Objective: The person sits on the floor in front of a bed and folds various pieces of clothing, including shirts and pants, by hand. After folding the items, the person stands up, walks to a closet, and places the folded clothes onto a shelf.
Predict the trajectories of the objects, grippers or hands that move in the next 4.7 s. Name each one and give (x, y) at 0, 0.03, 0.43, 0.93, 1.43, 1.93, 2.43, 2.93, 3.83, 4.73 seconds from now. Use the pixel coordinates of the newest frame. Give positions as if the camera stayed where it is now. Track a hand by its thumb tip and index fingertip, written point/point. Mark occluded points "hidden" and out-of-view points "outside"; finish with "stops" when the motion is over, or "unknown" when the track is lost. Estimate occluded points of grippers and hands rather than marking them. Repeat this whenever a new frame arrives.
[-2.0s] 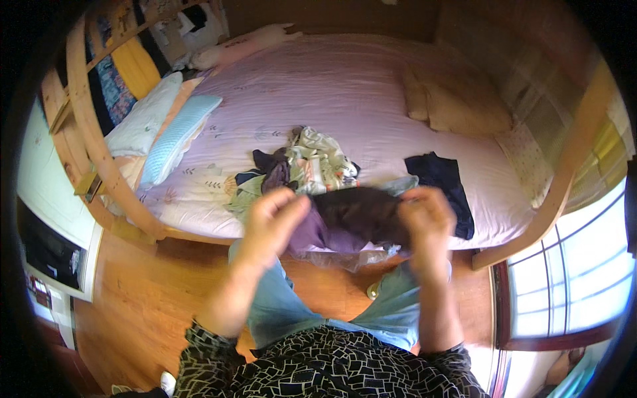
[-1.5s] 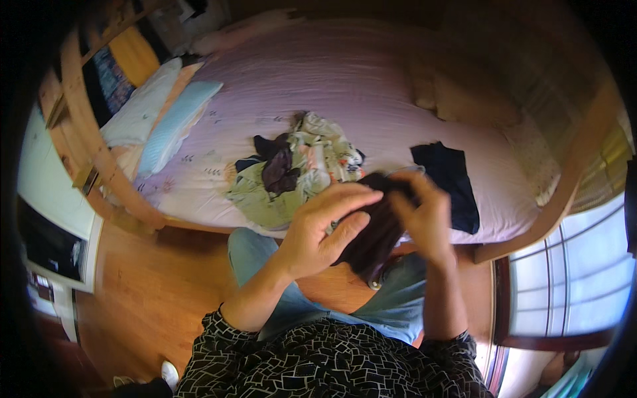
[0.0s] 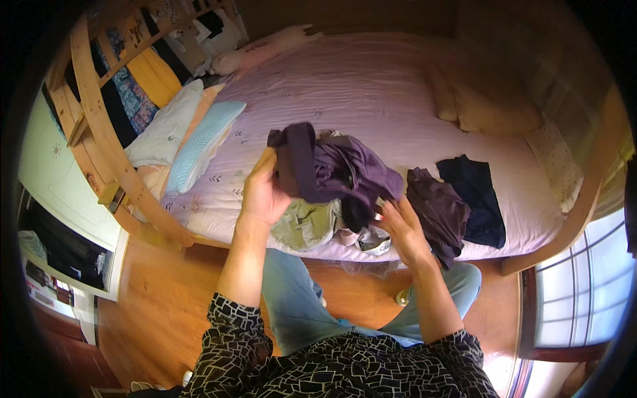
purple boxer briefs: (336, 174) (340, 180) (344, 203) (357, 214) (397, 223) (384, 194) (368, 203) (374, 276) (387, 231) (469, 188)
left hand: (271, 149)/(287, 139) (271, 156)/(288, 146) (292, 178)/(302, 174) (321, 186)/(328, 173) (401, 237)/(376, 182) (292, 157)/(308, 131) (254, 160)/(273, 144) (211, 277)/(236, 247) (372, 218)/(375, 225) (437, 145)/(444, 136)
right hand: (390, 212)/(391, 191) (384, 205)/(384, 183) (407, 207)/(419, 185) (391, 210)/(386, 191) (402, 181)/(393, 156) (481, 178)/(471, 161) (492, 177)/(482, 157) (548, 263)/(526, 233) (402, 227)/(404, 216) (506, 149)/(502, 133)

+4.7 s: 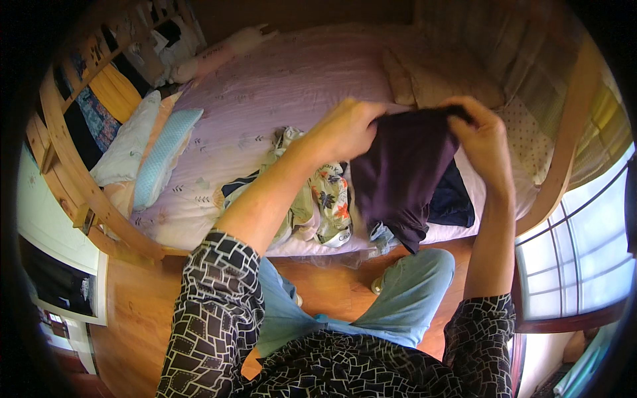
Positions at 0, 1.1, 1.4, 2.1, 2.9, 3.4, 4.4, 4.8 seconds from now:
purple boxer briefs: (403, 167) (387, 253) (387, 253) (387, 253) (387, 253) (387, 253) (387, 253) hidden
pink briefs: hidden (297, 187) (292, 213) (360, 205) (317, 219) (323, 207) (419, 121) (386, 194)
left hand: (374, 128)/(382, 118) (295, 195)/(296, 193) (288, 198)/(293, 197) (329, 229)/(322, 200) (235, 182)/(234, 185) (302, 158)/(301, 160) (392, 102)/(404, 91) (376, 235)/(387, 222)
right hand: (451, 122)/(445, 106) (382, 233)/(381, 224) (351, 178)/(360, 132) (387, 111)/(377, 108) (465, 170)/(464, 171) (369, 141)/(380, 160) (456, 108)/(442, 87) (421, 238)/(412, 218)

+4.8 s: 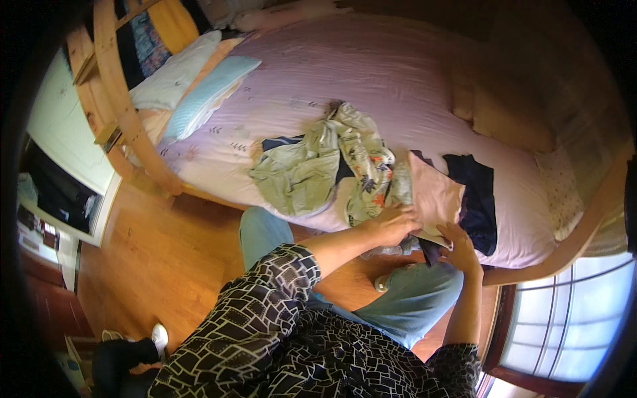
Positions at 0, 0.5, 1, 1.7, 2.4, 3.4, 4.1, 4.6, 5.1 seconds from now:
pink briefs: (434, 197) (416, 196) stops
light grey-green briefs: (297, 174) (296, 172) (301, 193) (290, 150) (309, 158) (346, 197) (358, 180) (348, 232) (359, 247)
left hand: (404, 233)/(419, 224) (314, 215)/(310, 207) (320, 240)/(324, 233) (200, 155)/(193, 134) (212, 141)/(217, 121) (252, 174)/(256, 171) (252, 130)/(258, 126) (234, 218)/(239, 225) (294, 247)/(310, 241)
right hand: (443, 251)/(441, 228) (440, 250)/(443, 236) (345, 207)/(345, 182) (426, 123)/(425, 101) (437, 135)/(429, 123) (474, 172)/(479, 162) (469, 178)/(464, 172) (452, 235)/(452, 219) (409, 228)/(406, 228)

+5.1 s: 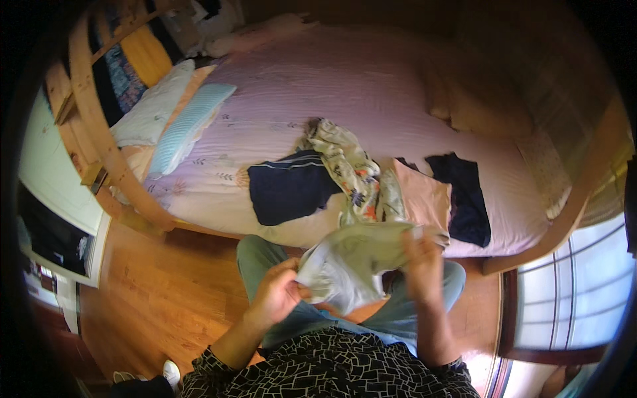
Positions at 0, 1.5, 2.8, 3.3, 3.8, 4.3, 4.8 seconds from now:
light grey-green briefs: (358, 261) (409, 190) stops
multicolored print boxer briefs: (391, 197) hidden (309, 238) (330, 239) (370, 237) (398, 221) (365, 190)
left hand: (294, 271)/(310, 262) (354, 241)/(360, 225) (274, 278)/(280, 267) (348, 296)/(349, 285) (340, 224)/(329, 206) (313, 197)/(318, 190) (270, 145)/(263, 151)
right hand: (404, 236)/(401, 236) (436, 243)/(442, 226) (348, 239)/(342, 226) (360, 265)/(358, 256) (414, 248)/(411, 235) (484, 212)/(484, 199) (495, 149)/(489, 138)

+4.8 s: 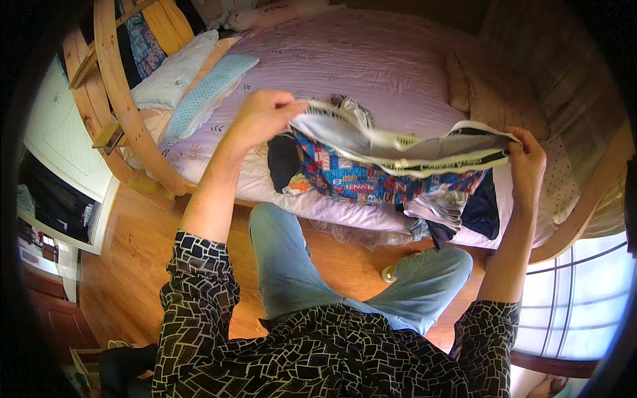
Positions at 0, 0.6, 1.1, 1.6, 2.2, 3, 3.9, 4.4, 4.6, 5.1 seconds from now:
multicolored print boxer briefs: (388, 164) (350, 227) (358, 232) (360, 246) (446, 175) (433, 179) stops
white leaf-print boxer briefs: (350, 112) (350, 112) (350, 112) (350, 112) (350, 112) (350, 112) (339, 144) (329, 178) stops
left hand: (301, 110)/(292, 117) (225, 164)/(238, 168) (288, 200)/(299, 206) (366, 260)/(373, 238) (430, 140)/(427, 131) (354, 177)/(360, 168) (341, 200)/(346, 198) (330, 250)/(328, 244) (333, 233)/(321, 222) (341, 232)/(330, 228)
right hand: (514, 143)/(509, 131) (496, 254)/(485, 251) (439, 217)/(428, 209) (365, 272)/(373, 246) (498, 158)/(499, 143) (474, 237)/(475, 227) (382, 242)/(379, 235) (378, 176)/(374, 171) (376, 140)/(376, 134) (372, 128)/(377, 128)

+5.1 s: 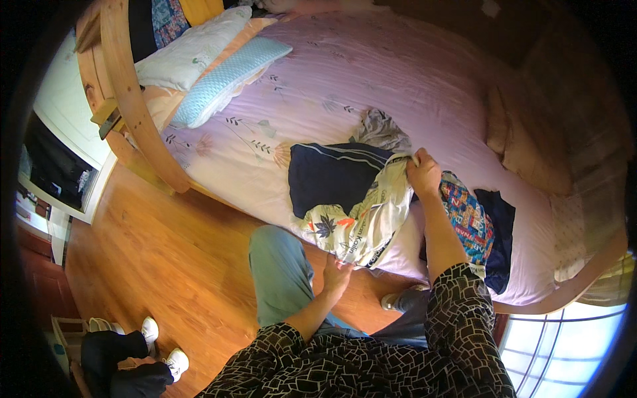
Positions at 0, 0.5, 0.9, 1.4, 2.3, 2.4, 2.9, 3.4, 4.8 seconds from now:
white leaf-print boxer briefs: (366, 217) (391, 213) (434, 198) (453, 200) (447, 232) (444, 245) (482, 259) (519, 176) (462, 228)
left hand: (354, 261)/(343, 253) (306, 238)/(300, 232) (328, 198)/(324, 186) (334, 162)/(332, 154) (354, 198)/(362, 197) (361, 201)/(368, 202) (501, 239)/(511, 222) (492, 184)/(498, 165) (422, 236)/(424, 227)
right hand: (412, 159)/(417, 159) (482, 155)/(483, 151) (531, 138)/(531, 132) (548, 164)/(542, 156) (506, 274)/(502, 268) (492, 281)/(487, 275) (496, 243)/(494, 240) (546, 167)/(541, 161) (488, 289)/(497, 280)

